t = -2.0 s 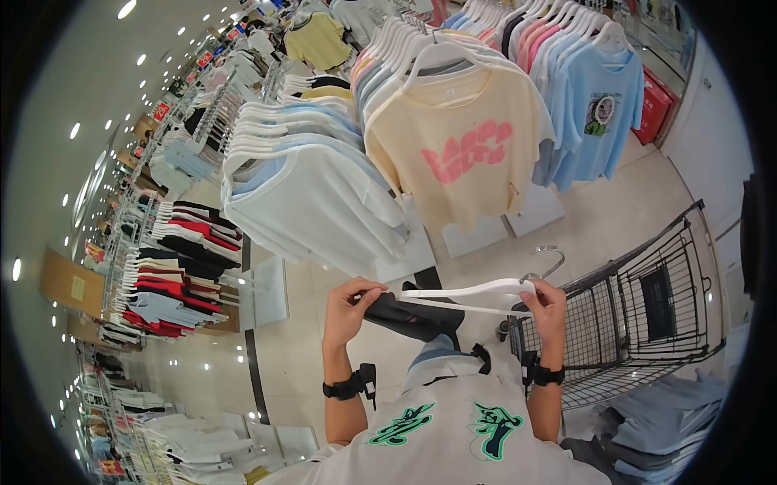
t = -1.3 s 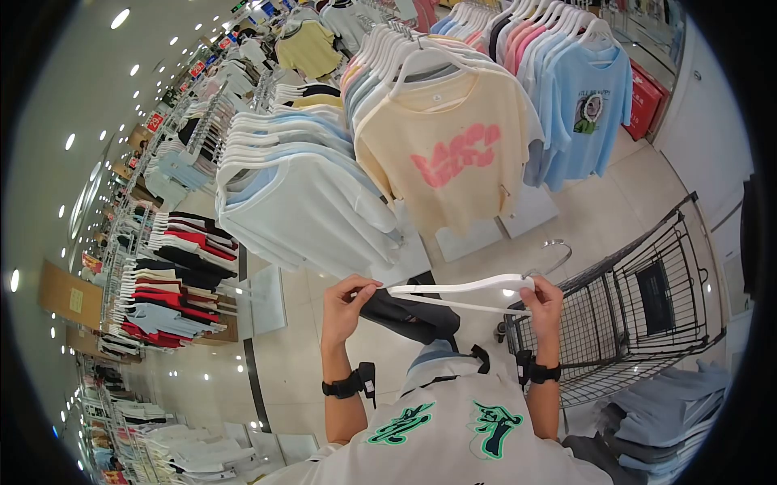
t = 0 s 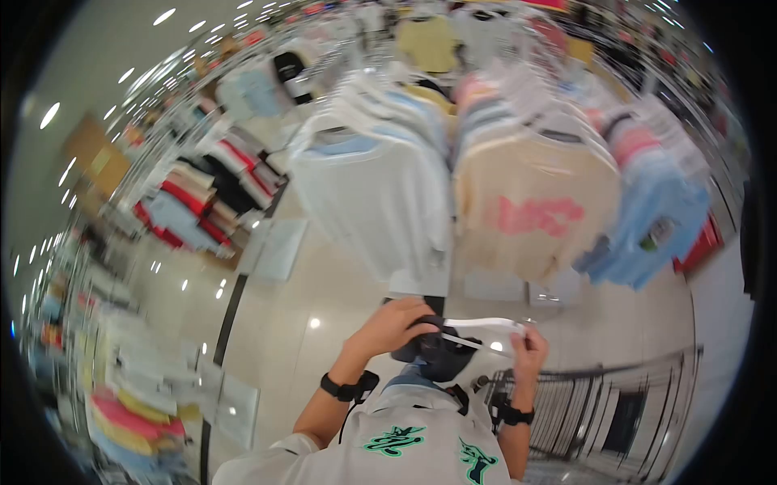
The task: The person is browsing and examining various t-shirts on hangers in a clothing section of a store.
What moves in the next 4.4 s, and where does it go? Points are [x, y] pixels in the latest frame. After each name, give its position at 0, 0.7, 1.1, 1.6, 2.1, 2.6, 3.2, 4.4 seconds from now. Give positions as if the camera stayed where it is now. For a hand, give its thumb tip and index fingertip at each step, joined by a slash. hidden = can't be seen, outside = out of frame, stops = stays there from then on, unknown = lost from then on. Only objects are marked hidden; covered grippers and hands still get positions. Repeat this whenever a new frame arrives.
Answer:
dark gray printed t-shirt: [437, 350] [351, 343] [349, 322] [387, 327] [377, 321] [362, 294] [358, 265] [340, 193]
white plastic hanger: [492, 324] [388, 293] [413, 294] [399, 293] [395, 293] [361, 283] [360, 223] [329, 132]
left hand: [432, 320]/[430, 316] [350, 317]/[342, 315] [377, 306]/[370, 302] [365, 307]/[359, 306] [334, 306]/[332, 306] [331, 293]/[326, 294] [333, 243]/[328, 242] [316, 133]/[308, 142]
right hand: [509, 332]/[511, 329] [484, 281]/[484, 278] [416, 326]/[417, 314] [417, 324]/[415, 316] [454, 290]/[453, 283] [402, 295]/[396, 271] [396, 250]/[400, 244] [345, 140]/[357, 142]

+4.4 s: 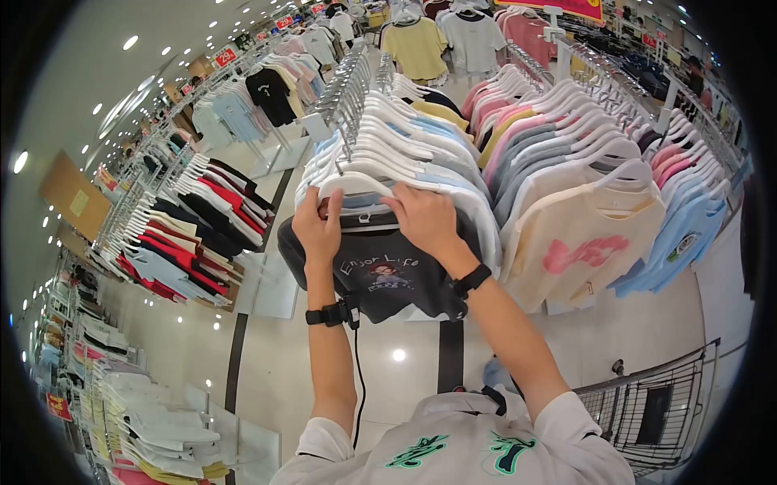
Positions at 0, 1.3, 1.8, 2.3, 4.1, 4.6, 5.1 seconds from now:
dark gray printed t-shirt: [382, 269] [372, 285] [390, 290] [398, 299] [424, 258] [432, 256] [434, 264]
white plastic hanger: [354, 184] [338, 195] [350, 193] [360, 204] [346, 204] [339, 218] [339, 225]
left hand: [336, 187]/[323, 198] [327, 161]/[302, 147] [330, 161]/[323, 156] [330, 159]/[325, 150] [330, 170]/[325, 157] [316, 184]/[305, 175] [311, 189]/[301, 180]
right hand: [382, 198]/[397, 197] [367, 213]/[382, 214] [376, 207]/[392, 210] [389, 221]/[398, 217] [514, 322]/[511, 344] [545, 441]/[536, 451] [588, 410]/[573, 421]

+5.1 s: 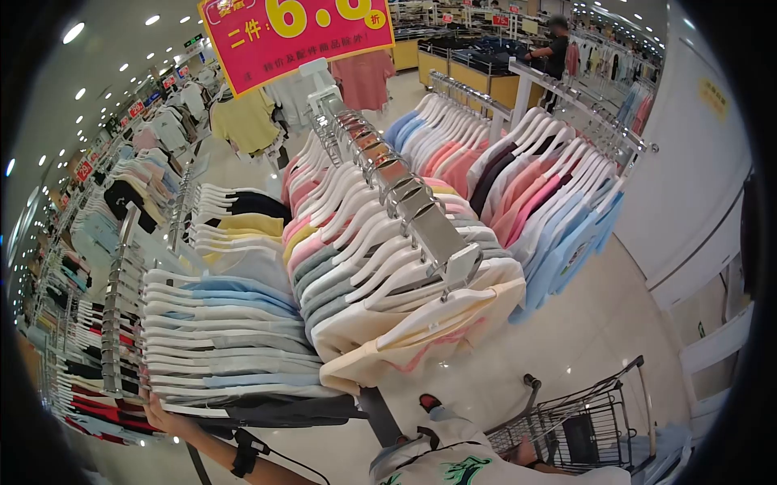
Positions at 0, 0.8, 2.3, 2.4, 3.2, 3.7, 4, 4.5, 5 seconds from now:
dark gray printed t-shirt: [277, 411] [286, 407] [301, 425] [315, 431] [281, 452] stops
cream t-shirt with pink print on a hanger: [431, 333] [431, 333] [431, 333] [431, 333] [423, 354] [428, 369] [440, 363] [422, 376] [413, 384]
left hand: [150, 393]/[141, 380] [148, 391]/[139, 371] [169, 435]/[155, 425] [209, 444]/[201, 429] [383, 373]/[369, 367] [409, 387]/[398, 385] [423, 394]/[413, 392] [395, 421]/[386, 419] [388, 428]/[380, 429]
right hand: [525, 430]/[514, 444] [552, 406]/[542, 415] [560, 360]/[563, 373] [555, 335]/[551, 340] [512, 311]/[516, 300] [521, 313]/[524, 303] [507, 322]/[509, 312] [499, 316]/[495, 309] [490, 332]/[484, 324]

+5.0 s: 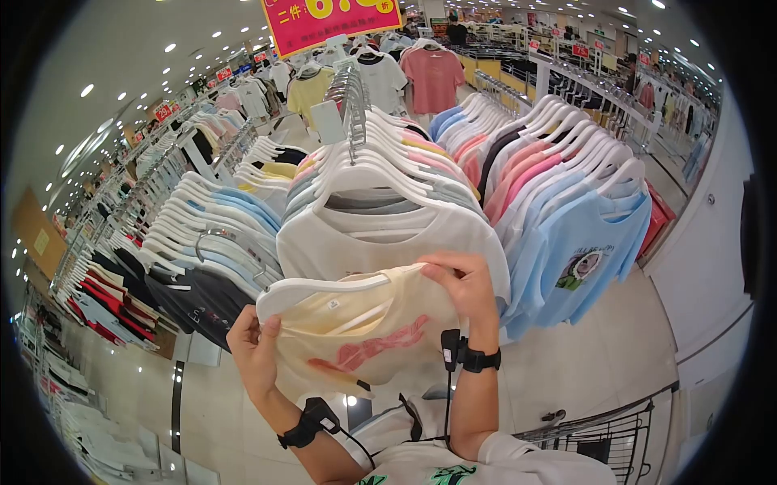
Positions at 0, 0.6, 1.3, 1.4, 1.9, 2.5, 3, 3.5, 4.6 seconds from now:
cream t-shirt with pink print on a hanger: [362, 336] [353, 340] [343, 329] [342, 329] [353, 333] [341, 335] [329, 334] [333, 335] [341, 337]
left hand: [275, 309]/[275, 316] [248, 321]/[248, 322] [249, 321]/[248, 323] [248, 319]/[248, 322] [255, 318]/[252, 318] [241, 323]/[240, 324] [236, 329]/[231, 326] [245, 329]/[237, 326] [242, 329]/[239, 335]
right hand: [420, 267]/[418, 259] [423, 259]/[422, 257] [402, 255]/[396, 254] [405, 248]/[398, 248] [397, 259]/[395, 260] [395, 261]/[394, 266] [382, 262]/[385, 268] [386, 265]/[380, 272] [396, 269]/[390, 266]

